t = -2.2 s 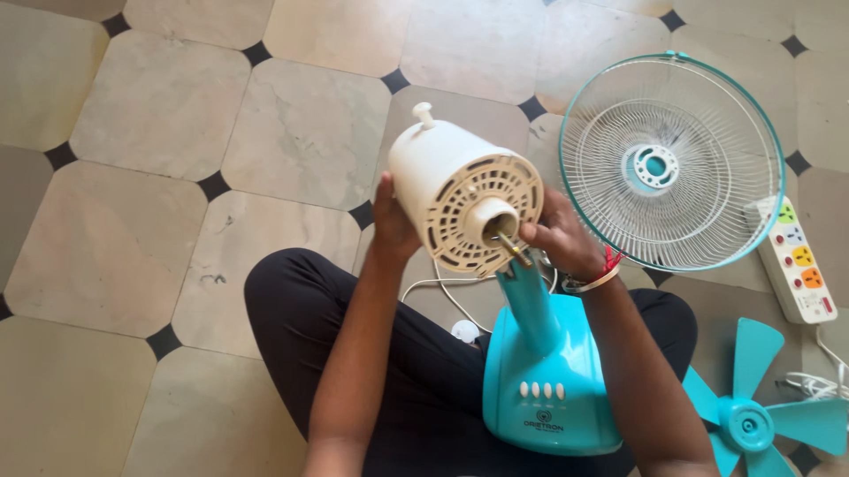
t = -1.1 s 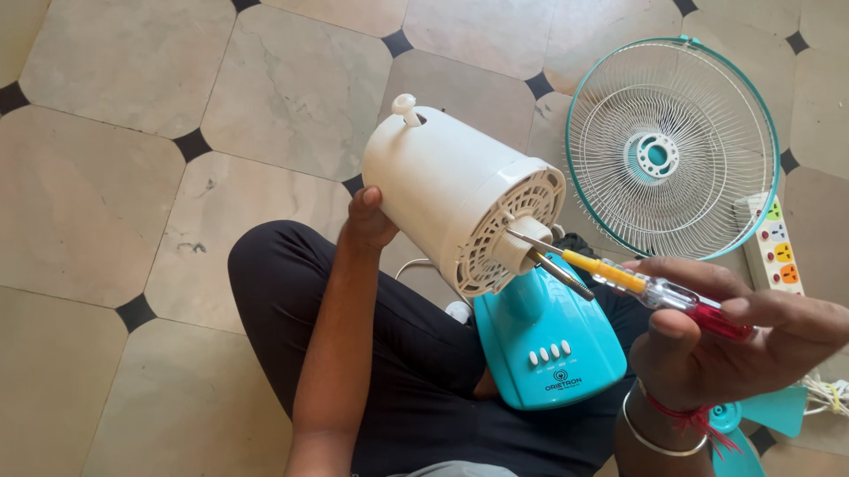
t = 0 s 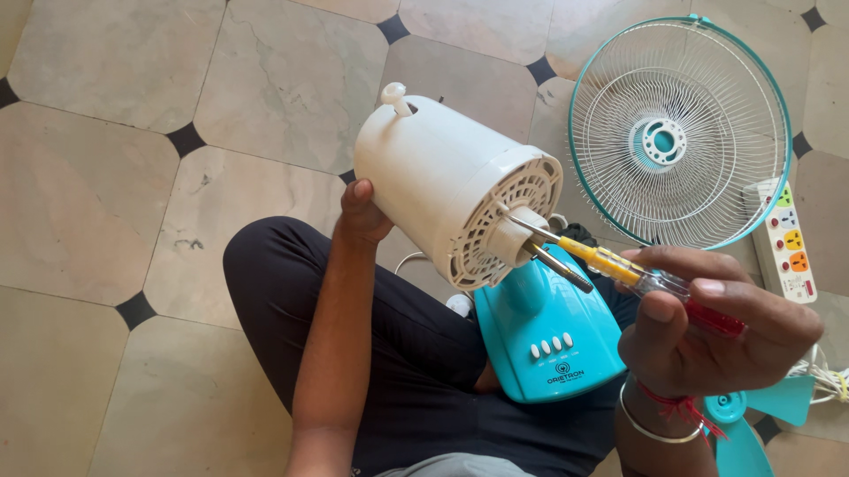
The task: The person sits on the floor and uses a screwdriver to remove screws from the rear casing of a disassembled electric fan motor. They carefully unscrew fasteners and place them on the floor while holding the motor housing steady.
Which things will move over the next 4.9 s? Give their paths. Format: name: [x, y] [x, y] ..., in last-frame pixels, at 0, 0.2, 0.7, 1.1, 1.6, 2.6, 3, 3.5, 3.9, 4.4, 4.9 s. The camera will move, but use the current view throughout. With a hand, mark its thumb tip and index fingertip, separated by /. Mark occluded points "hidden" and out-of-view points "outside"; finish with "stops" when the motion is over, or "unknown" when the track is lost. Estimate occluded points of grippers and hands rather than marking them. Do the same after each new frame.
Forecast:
table fan body with white motor housing and turquoise base: [491, 220] [490, 221] [480, 224] [480, 229] [498, 223] [500, 237] [495, 249] [499, 233] [497, 229] [503, 222] [503, 210]
yellow screwdriver with clear and red handle: [627, 273] [623, 272] [597, 271] [599, 268] [613, 284] [627, 286] [627, 300] [660, 267] [656, 255] [668, 247] [681, 212]
left hand: [363, 185]/[407, 152] [362, 185]/[406, 152] [357, 187]/[406, 151] [357, 191]/[408, 155] [372, 203]/[412, 152] [375, 214]/[423, 121] [374, 230]/[419, 125] [383, 218]/[419, 121] [386, 215]/[422, 116] [400, 219]/[422, 117] [406, 208]/[418, 113]
right hand: [657, 296]/[723, 284] [647, 288]/[700, 272] [616, 292]/[626, 279] [627, 290]/[615, 271] [603, 303]/[591, 261] [591, 299]/[557, 243] [591, 309]/[567, 277] [641, 308]/[590, 235] [632, 270]/[597, 221] [605, 242]/[602, 236] [633, 197]/[649, 187]

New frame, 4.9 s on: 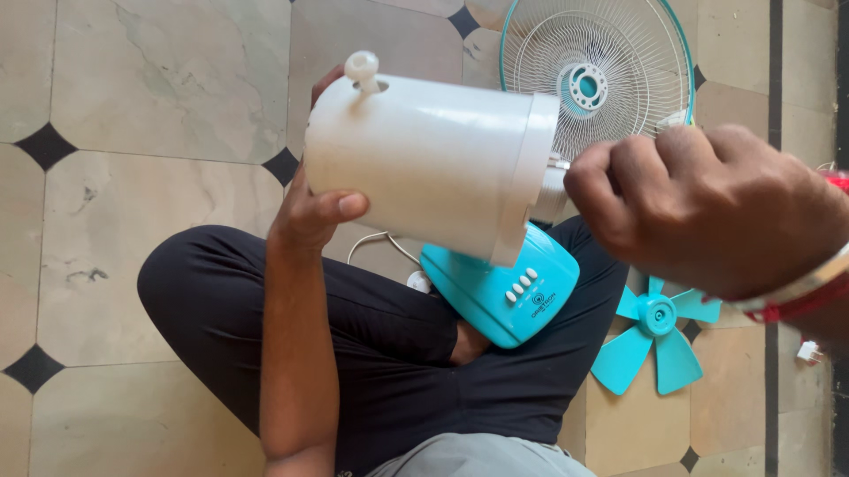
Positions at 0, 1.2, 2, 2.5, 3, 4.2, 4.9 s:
table fan body with white motor housing and turquoise base: [471, 186] [457, 191] [454, 196] [454, 198] [456, 197] [461, 198] [457, 204]
yellow screwdriver with clear and red handle: [670, 179] [684, 175] [635, 194] [632, 194] [619, 201] stops
left hand: [360, 198]/[354, 73] [330, 205]/[342, 79] [322, 211]/[339, 84] [324, 212]/[341, 86] [324, 214]/[338, 88] [330, 215]/[344, 92] [324, 220]/[342, 94]
right hand: [618, 165]/[635, 152] [592, 180]/[568, 139] [582, 203]/[561, 182] [581, 202]/[572, 199] [570, 207]/[569, 202] [578, 210]/[569, 198] [587, 207]/[581, 202]

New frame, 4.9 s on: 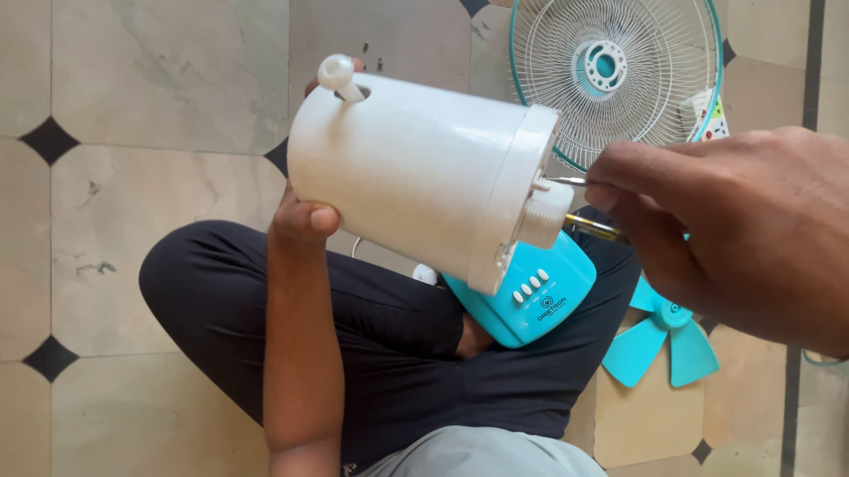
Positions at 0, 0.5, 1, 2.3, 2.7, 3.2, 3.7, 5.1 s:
table fan body with white motor housing and turquoise base: [470, 199] [468, 192] [461, 189] [459, 178] [455, 204] [535, 217] [540, 209] [573, 211]
yellow screwdriver with clear and red handle: [650, 196] [643, 212] [627, 205] [645, 195] [580, 217] [571, 216] [610, 232] [596, 235]
left hand: [330, 216]/[350, 79] [329, 214]/[349, 76] [328, 202]/[349, 69] [320, 190]/[337, 62] [320, 209]/[336, 75] [515, 335]/[527, 106] [562, 290]/[517, 110] [589, 290]/[561, 124]
right hand: [610, 207]/[603, 200] [601, 215]/[591, 204] [592, 222]/[585, 191] [627, 218]/[579, 164] [540, 258]/[543, 196] [542, 242]/[551, 194] [603, 254]/[582, 208] [575, 341]/[579, 212]

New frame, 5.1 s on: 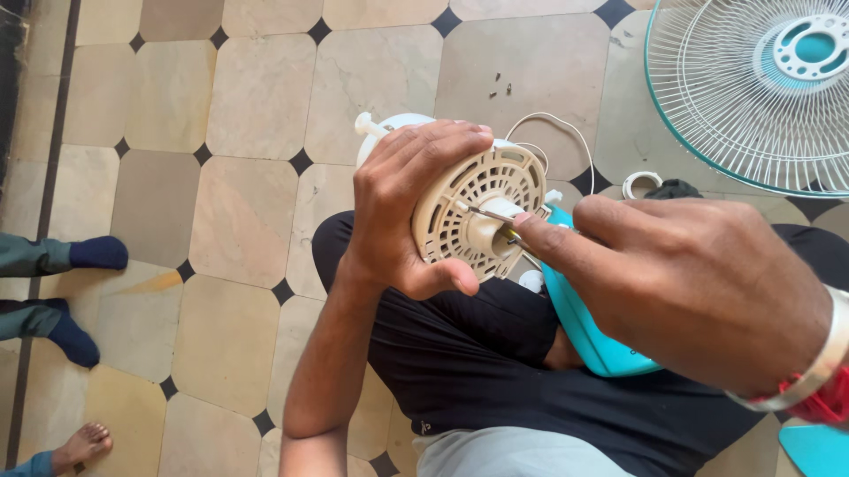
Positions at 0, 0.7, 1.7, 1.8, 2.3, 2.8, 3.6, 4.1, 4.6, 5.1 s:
table fan body with white motor housing and turquoise base: [478, 215] [484, 214] [497, 207] [497, 206] [499, 207] [505, 204] [505, 202] [514, 209] [506, 218] [476, 228]
yellow screwdriver with clear and red handle: [564, 238] [583, 239] [586, 238] [585, 243] [576, 222] [588, 226] [578, 200] [643, 223] [654, 201] [577, 202]
left hand: [481, 283]/[477, 144] [482, 281]/[486, 140] [504, 280]/[498, 136] [504, 279]/[499, 137] [503, 274]/[501, 136] [522, 288]/[510, 134] [519, 282]/[506, 130] [522, 298]/[513, 138] [506, 302]/[501, 143] [472, 298]/[477, 153]
right hand: [553, 350]/[531, 216] [584, 264]/[544, 220] [568, 252]/[540, 214] [568, 292]/[540, 216] [592, 246]/[557, 193] [566, 241]/[556, 222] [593, 217]/[580, 174] [611, 234]/[584, 197] [615, 217]/[608, 188] [546, 226]/[547, 201]

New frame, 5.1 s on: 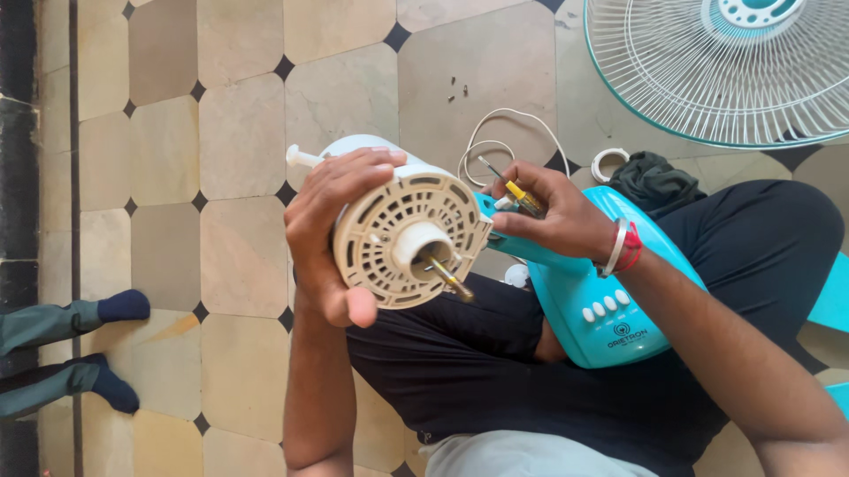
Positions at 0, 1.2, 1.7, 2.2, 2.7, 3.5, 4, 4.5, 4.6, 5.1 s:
table fan body with white motor housing and turquoise base: [411, 237] [426, 193] [422, 202] [420, 195] [411, 204] [412, 206] [410, 205] [419, 192] stops
left hand: [368, 312]/[387, 168] [382, 260]/[270, 157] [375, 259]/[261, 162] [372, 259]/[272, 163] [358, 261]/[268, 149] [357, 264]/[282, 150] [358, 259]/[301, 147] [444, 244]/[445, 193] [455, 261]/[456, 192] [435, 260]/[459, 190]
right hand: [493, 225]/[495, 200] [481, 220]/[505, 178] [479, 221]/[503, 184] stops

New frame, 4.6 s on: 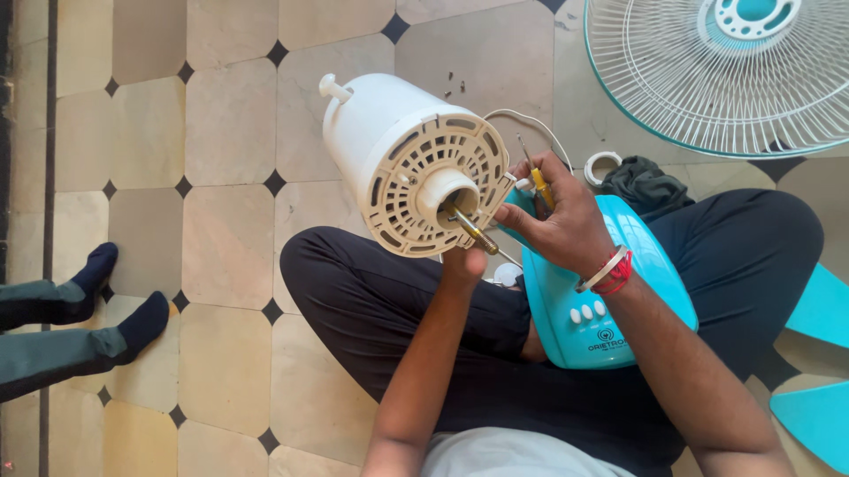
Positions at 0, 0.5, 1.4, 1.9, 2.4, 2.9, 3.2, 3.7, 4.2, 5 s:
table fan body with white motor housing and turquoise base: [438, 184] [440, 189] [431, 198] [457, 202] [452, 208] [443, 193] [447, 167] [432, 174] [438, 179] [475, 142]
yellow screwdriver with clear and red handle: [541, 186] [541, 189] [524, 190] [535, 165] [529, 159] [502, 175] [478, 171] [505, 157] [519, 136] [560, 171]
left hand: [469, 256]/[471, 188] [449, 254]/[475, 186] [447, 263]/[468, 169] [469, 267]/[485, 166] [463, 264]/[500, 167] [460, 248]/[507, 174] [468, 229]/[505, 178] [453, 239]/[511, 171] [453, 243]/[519, 178] [489, 216]/[525, 167]
right hand: [494, 213]/[519, 176] [494, 217]/[519, 181] [490, 215]/[490, 164] [509, 196]/[478, 184] [504, 204]/[473, 173] [485, 188]/[456, 167] [479, 196]/[469, 189] [455, 199]/[446, 192] [453, 192]/[449, 180] [501, 206]/[506, 195]

